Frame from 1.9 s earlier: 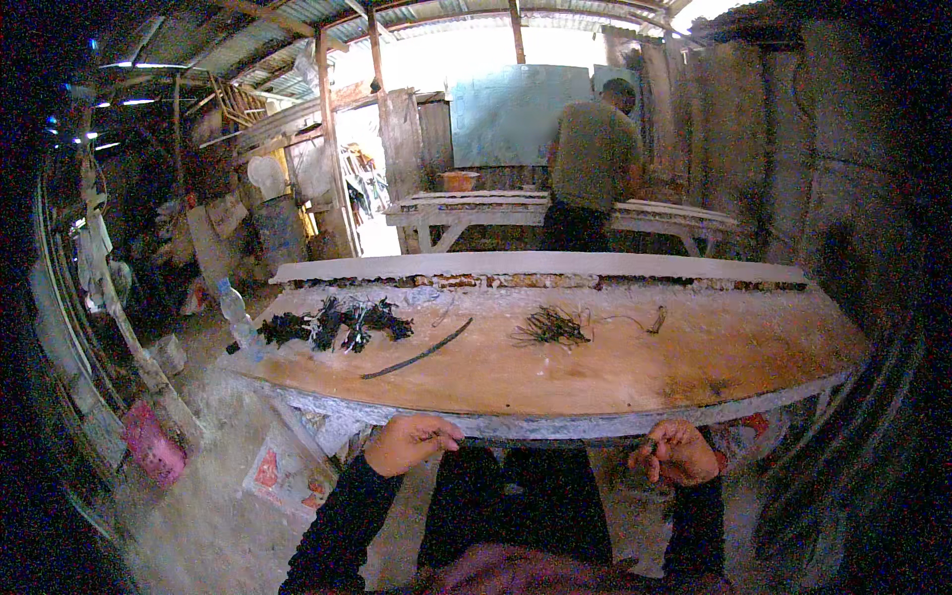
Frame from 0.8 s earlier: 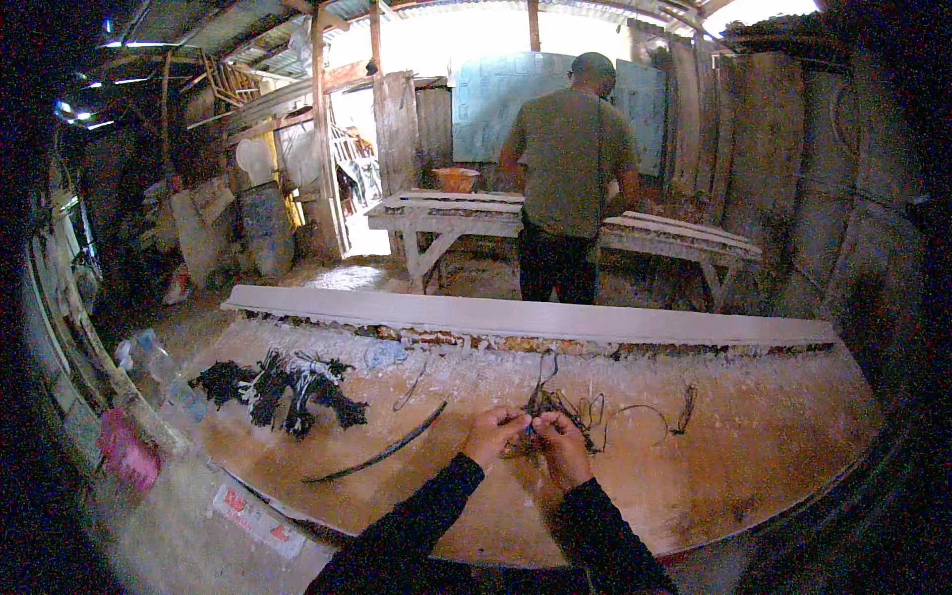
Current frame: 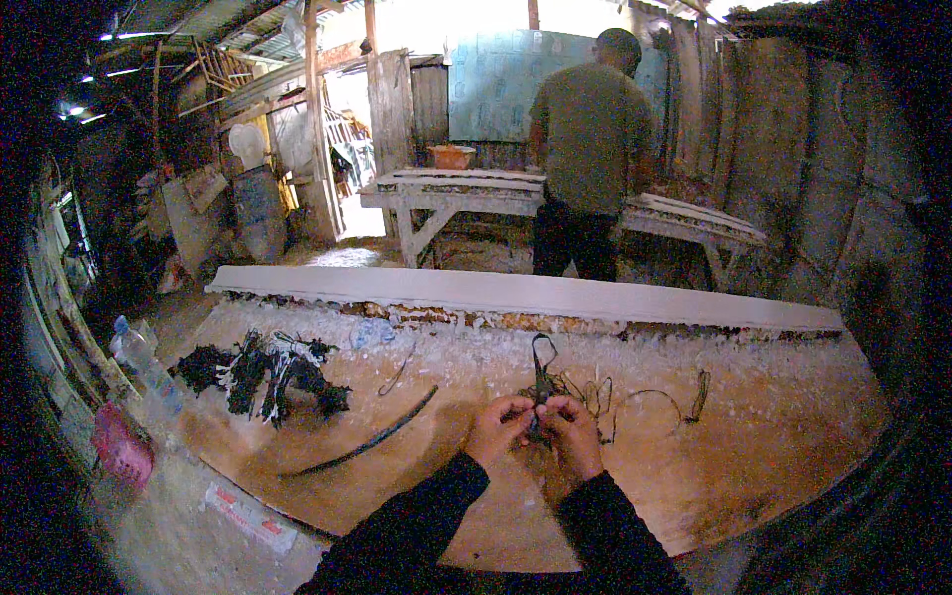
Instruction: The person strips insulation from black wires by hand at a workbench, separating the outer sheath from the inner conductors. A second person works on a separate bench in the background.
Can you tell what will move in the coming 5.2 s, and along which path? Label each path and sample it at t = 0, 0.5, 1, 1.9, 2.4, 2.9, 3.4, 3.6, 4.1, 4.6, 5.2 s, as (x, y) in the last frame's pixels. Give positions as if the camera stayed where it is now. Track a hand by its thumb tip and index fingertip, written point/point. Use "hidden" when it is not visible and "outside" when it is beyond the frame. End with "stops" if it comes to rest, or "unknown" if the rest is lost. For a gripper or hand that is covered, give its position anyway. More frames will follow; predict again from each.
black sheathed wire: (540, 393) (543, 396) (533, 400) (510, 394) (509, 391) (509, 392) (520, 393) (524, 390) (516, 395) (510, 403) (509, 397)
left hand: (530, 417)/(531, 410) (539, 417)/(538, 416) (532, 408)/(533, 409) (510, 390)/(510, 395) (513, 392)/(514, 398) (505, 388)/(507, 394) (517, 399)/(515, 398) (526, 406)/(522, 403) (533, 412)/(531, 407) (532, 411)/(533, 407) (519, 401)/(523, 400)
right hand: (543, 409)/(549, 406) (548, 408)/(553, 403) (541, 416)/(550, 403) (521, 428)/(529, 417) (526, 425)/(536, 416) (531, 419)/(535, 413) (536, 416)/(537, 409) (539, 414)/(538, 412) stops

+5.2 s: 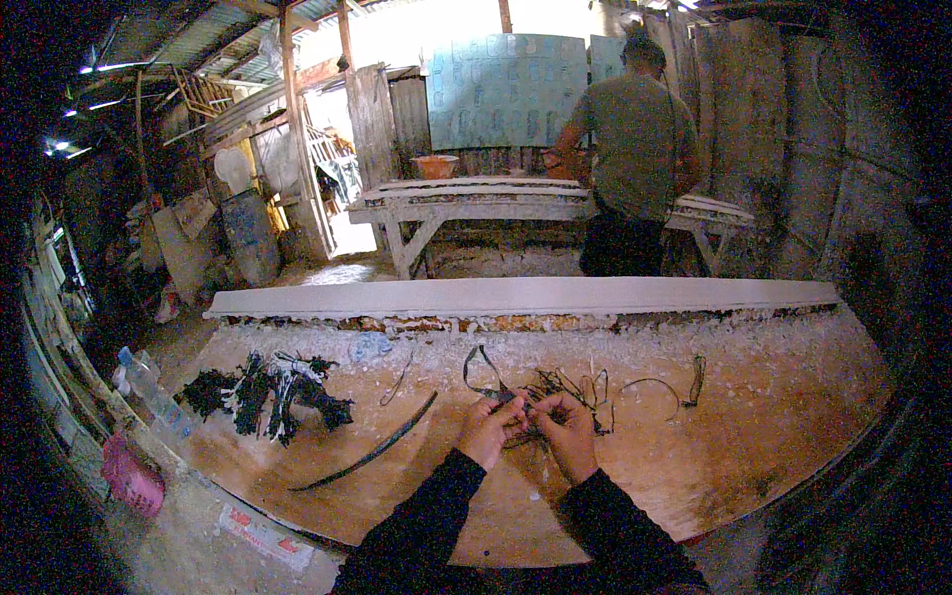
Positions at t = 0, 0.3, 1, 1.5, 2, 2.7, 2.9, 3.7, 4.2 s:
black sheathed wire: (506, 397) (503, 394) (502, 392) (505, 395) (498, 411) (509, 393) (513, 393) (527, 412) (527, 411)
right hand: (535, 414)/(537, 413) (532, 416)/(536, 410) (528, 421)/(522, 405) (530, 419)/(535, 414) (540, 406)/(539, 402) (525, 418)/(524, 421) (530, 414)/(528, 418) (546, 428)/(531, 411) (549, 427)/(538, 413)

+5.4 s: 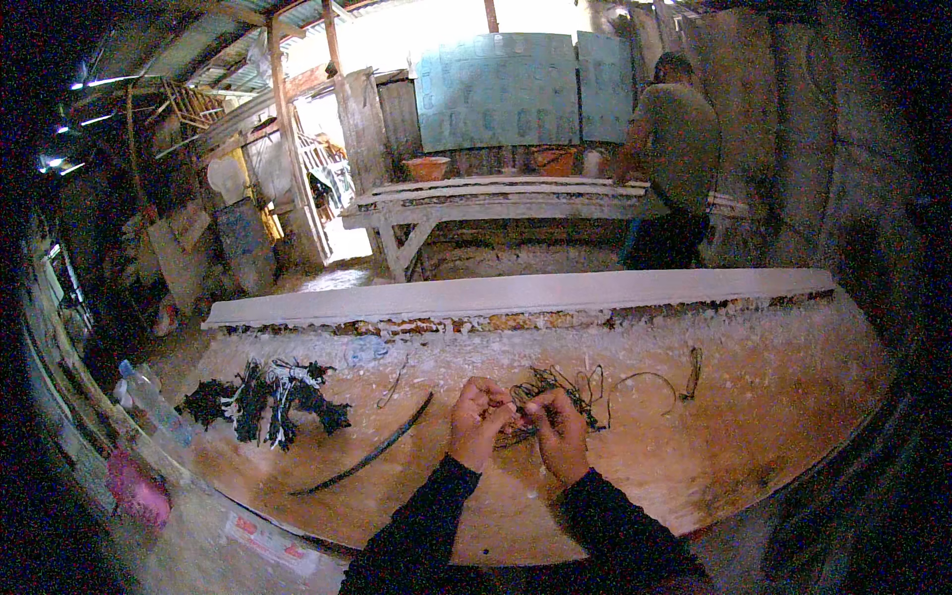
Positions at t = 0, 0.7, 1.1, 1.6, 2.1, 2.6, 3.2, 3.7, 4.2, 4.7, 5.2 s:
left hand: (512, 406)/(500, 395) (523, 410)/(499, 385) (522, 407)/(502, 388) (523, 410)/(512, 400) (515, 408)/(514, 401) (525, 415)/(525, 403) (513, 414)/(512, 410) (504, 404)/(502, 398) (522, 413)/(525, 395) (509, 400)/(516, 406) (496, 390)/(505, 396)
right hand: (531, 409)/(533, 408) (535, 408)/(533, 404) (531, 411)/(530, 403) (527, 413)/(531, 412) (532, 411)/(524, 411) (529, 411)/(532, 408) (524, 415)/(520, 413) (522, 413)/(534, 406) (552, 395)/(549, 388) (524, 410)/(539, 379) (520, 428)/(522, 428)

